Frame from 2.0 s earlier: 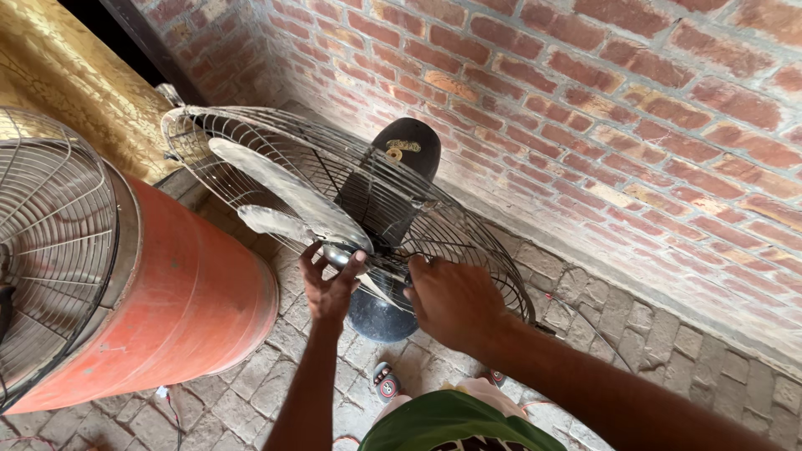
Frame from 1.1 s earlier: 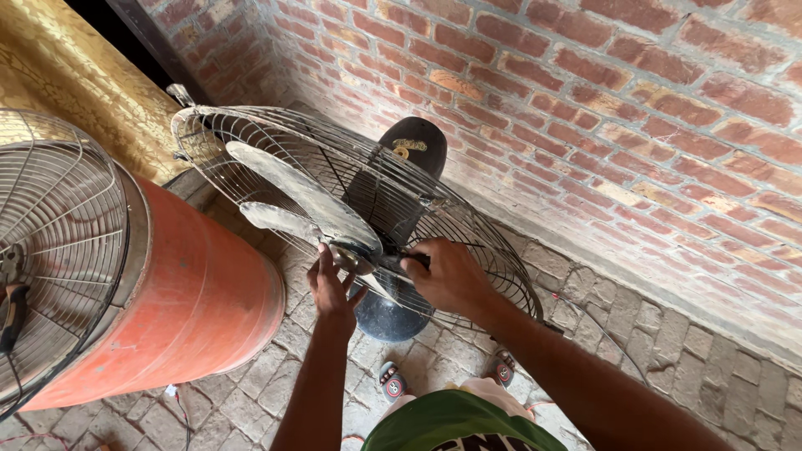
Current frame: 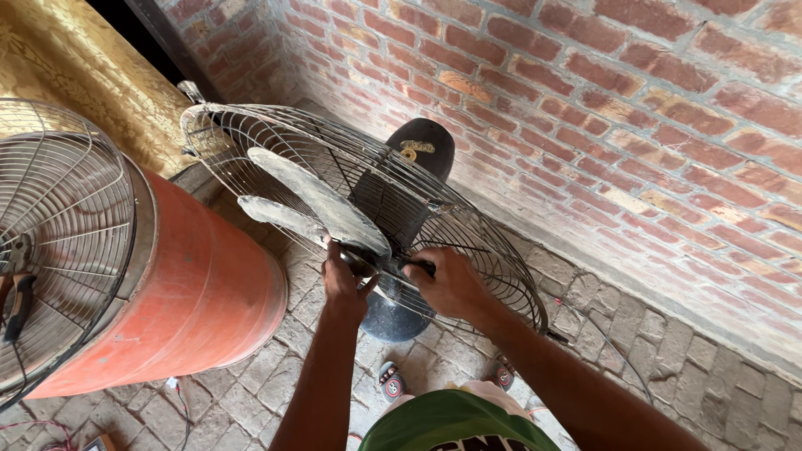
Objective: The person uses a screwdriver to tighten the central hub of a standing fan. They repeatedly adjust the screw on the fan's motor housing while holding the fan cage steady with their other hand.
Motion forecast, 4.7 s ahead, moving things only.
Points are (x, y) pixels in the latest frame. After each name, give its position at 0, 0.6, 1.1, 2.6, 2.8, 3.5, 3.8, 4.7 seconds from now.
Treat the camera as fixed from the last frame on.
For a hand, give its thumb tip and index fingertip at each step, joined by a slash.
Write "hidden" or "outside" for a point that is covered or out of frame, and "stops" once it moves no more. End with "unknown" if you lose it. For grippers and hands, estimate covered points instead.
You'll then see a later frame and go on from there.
four-blade metal fan propeller: (356, 257) (358, 256) (356, 256) (356, 283) (358, 287) (342, 311) (344, 331) outside
black-handled screwdriver: (414, 263) (412, 265) (413, 265) (411, 277) (419, 278) (428, 293) (434, 311) outside
left hand: (327, 240)/(355, 251) (333, 242)/(351, 252) (334, 242)/(352, 256) (327, 270)/(350, 279) (331, 271)/(351, 278) (317, 290)/(331, 289) (304, 323)/(328, 320) outside
right hand: (408, 272)/(413, 272) (407, 271)/(413, 264) (409, 269)/(412, 271) (409, 286)/(413, 276) (420, 284)/(424, 281) (429, 302)/(430, 287) (442, 328)/(438, 310) outside

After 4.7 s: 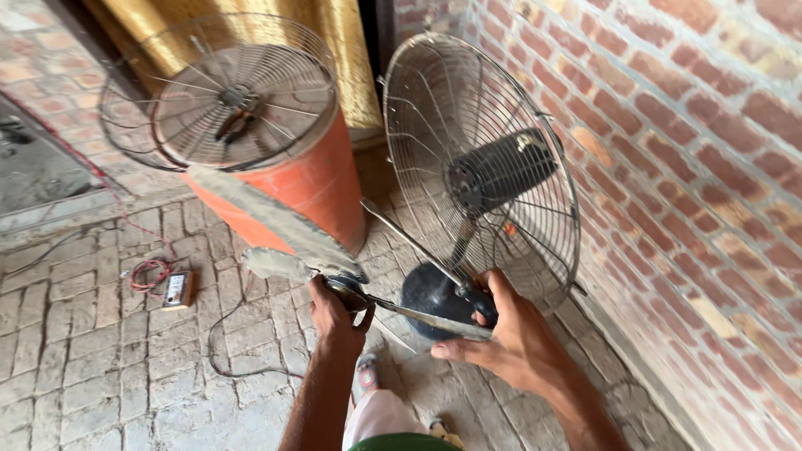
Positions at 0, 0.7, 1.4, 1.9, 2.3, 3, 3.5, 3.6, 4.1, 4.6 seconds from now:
four-blade metal fan propeller: (345, 288) (255, 281) (218, 188) (199, 137) (186, 90) (195, 84) (201, 98) (202, 103) (198, 103) (190, 95)
black-handled screwdriver: (449, 278) (369, 285) (304, 221) (283, 144) (267, 83) (279, 54) (277, 60) (279, 61) (272, 46) (257, 24)
left hand: (317, 276)/(343, 289) (209, 274)/(224, 287) (69, 246)/(78, 260) (55, 177)/(70, 203) (56, 117)/(71, 149) (89, 107)/(101, 136) (104, 125)/(120, 152) (108, 131)/(119, 157) (111, 137)/(112, 159) (114, 126)/(93, 136)
right hand: (432, 350)/(473, 287) (367, 331)/(377, 300) (288, 259)/(308, 251) (281, 160)/(290, 170) (269, 84)/(280, 110) (267, 65)/(281, 85) (266, 72)/(279, 89) (264, 73)/(281, 89) (260, 58)/(276, 69) (245, 37)/(253, 48)

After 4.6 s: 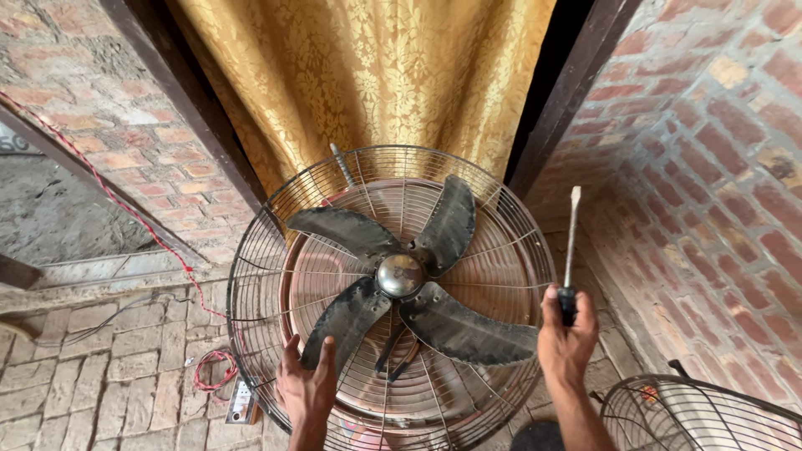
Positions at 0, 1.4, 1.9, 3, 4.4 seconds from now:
four-blade metal fan propeller: (400, 276) (739, 421) stops
black-handled screwdriver: (568, 276) (549, 431) outside outside outside
standing fan's rear wire cage: (702, 417) (702, 417) (702, 417) (702, 417) outside
left hand: (329, 340)/(294, 336) (363, 341)/(348, 333) (436, 391)/(435, 387) outside outside
right hand: (549, 292)/(549, 300) (533, 440)/outside outside outside outside

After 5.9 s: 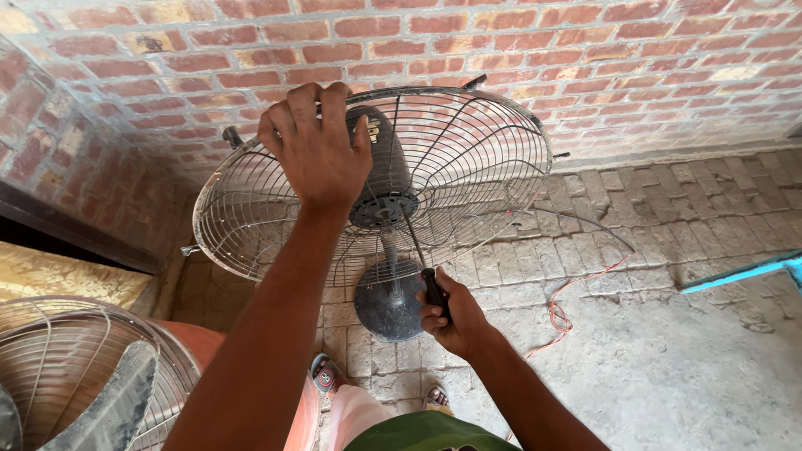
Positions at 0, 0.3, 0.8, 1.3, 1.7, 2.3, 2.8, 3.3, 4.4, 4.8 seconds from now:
left hand: (364, 120)/(344, 92) (365, 113)/(337, 94) (362, 116)/(337, 97) (364, 120)/(341, 95) (368, 121)/(343, 97) (369, 118)/(344, 91) (357, 111)/(337, 110) (363, 109)/(343, 102) (364, 112)/(340, 112) (375, 114)/(352, 88)
right hand: (441, 269)/(424, 280) (433, 266)/(417, 284) (436, 266)/(412, 283) (435, 266)/(414, 285) (434, 268)/(417, 283) (434, 263)/(412, 275) (418, 259)/(407, 285) (433, 254)/(417, 273) (417, 272)/(425, 299) (442, 261)/(421, 291)

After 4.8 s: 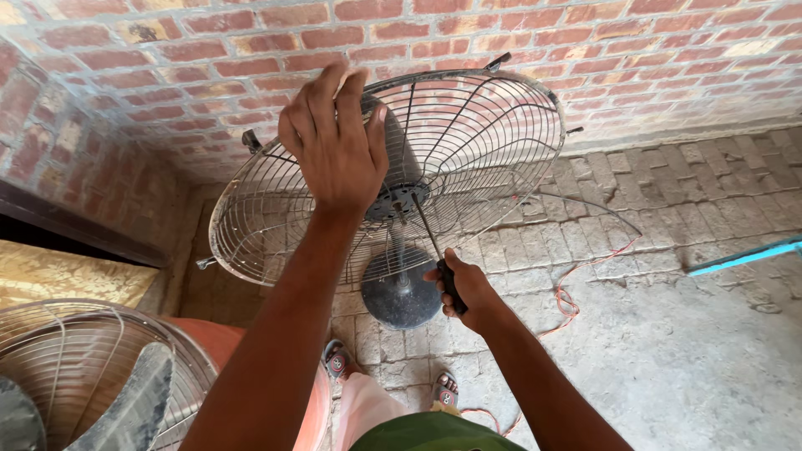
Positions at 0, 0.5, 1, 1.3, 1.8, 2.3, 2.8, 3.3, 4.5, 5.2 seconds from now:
black-handled screwdriver: (440, 257) (435, 255) (427, 253) (426, 252) (428, 251) (430, 251) (426, 251) (426, 252) (427, 259) (422, 258)
left hand: (384, 103)/(359, 75) (411, 219)/(410, 221) (414, 216)/(419, 222) (409, 212)/(415, 214) (411, 213)/(417, 214) (418, 217)/(424, 220) (410, 216)/(421, 214) (414, 218)/(422, 219) (410, 225)/(420, 225) (409, 229)/(416, 228)
right hand: (452, 251)/(431, 282) (441, 246)/(425, 276) (449, 253)/(422, 285) (429, 266)/(434, 278) (428, 263)/(434, 273) (443, 255)/(428, 273) (430, 269)/(437, 274) (445, 260)/(425, 278) (439, 266)/(430, 282) (439, 266)/(420, 282)

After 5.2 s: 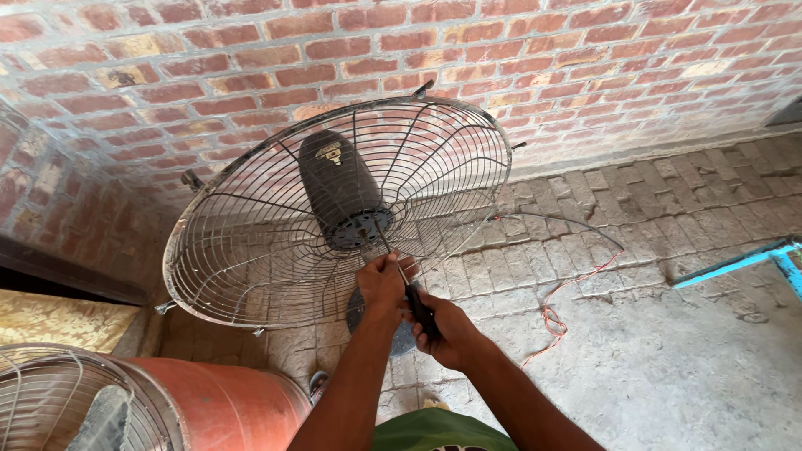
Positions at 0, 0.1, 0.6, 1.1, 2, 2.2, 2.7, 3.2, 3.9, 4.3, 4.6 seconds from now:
black-handled screwdriver: (406, 283) (406, 283) (412, 272) (418, 295) (429, 312) (433, 309) (453, 257) (428, 310) (321, 448) outside outside
standing fan's rear wire cage: (345, 215) (345, 215) (345, 215) (346, 230) (358, 228) stops
left hand: (393, 256)/(400, 254) (392, 254)/(399, 253) (382, 227)/(386, 228) (397, 235)/(386, 247) (378, 241)/(380, 239) (378, 247)/(376, 246) (406, 281)/(400, 275) (417, 349)/(418, 344) outside outside outside
right hand: (423, 290)/(405, 308) (419, 288)/(408, 304) (408, 288)/(421, 288) (430, 297)/(415, 319) (427, 321)/(437, 323) (432, 318)/(438, 322) (434, 288)/(434, 287) (416, 343)/(419, 341) outside outside outside

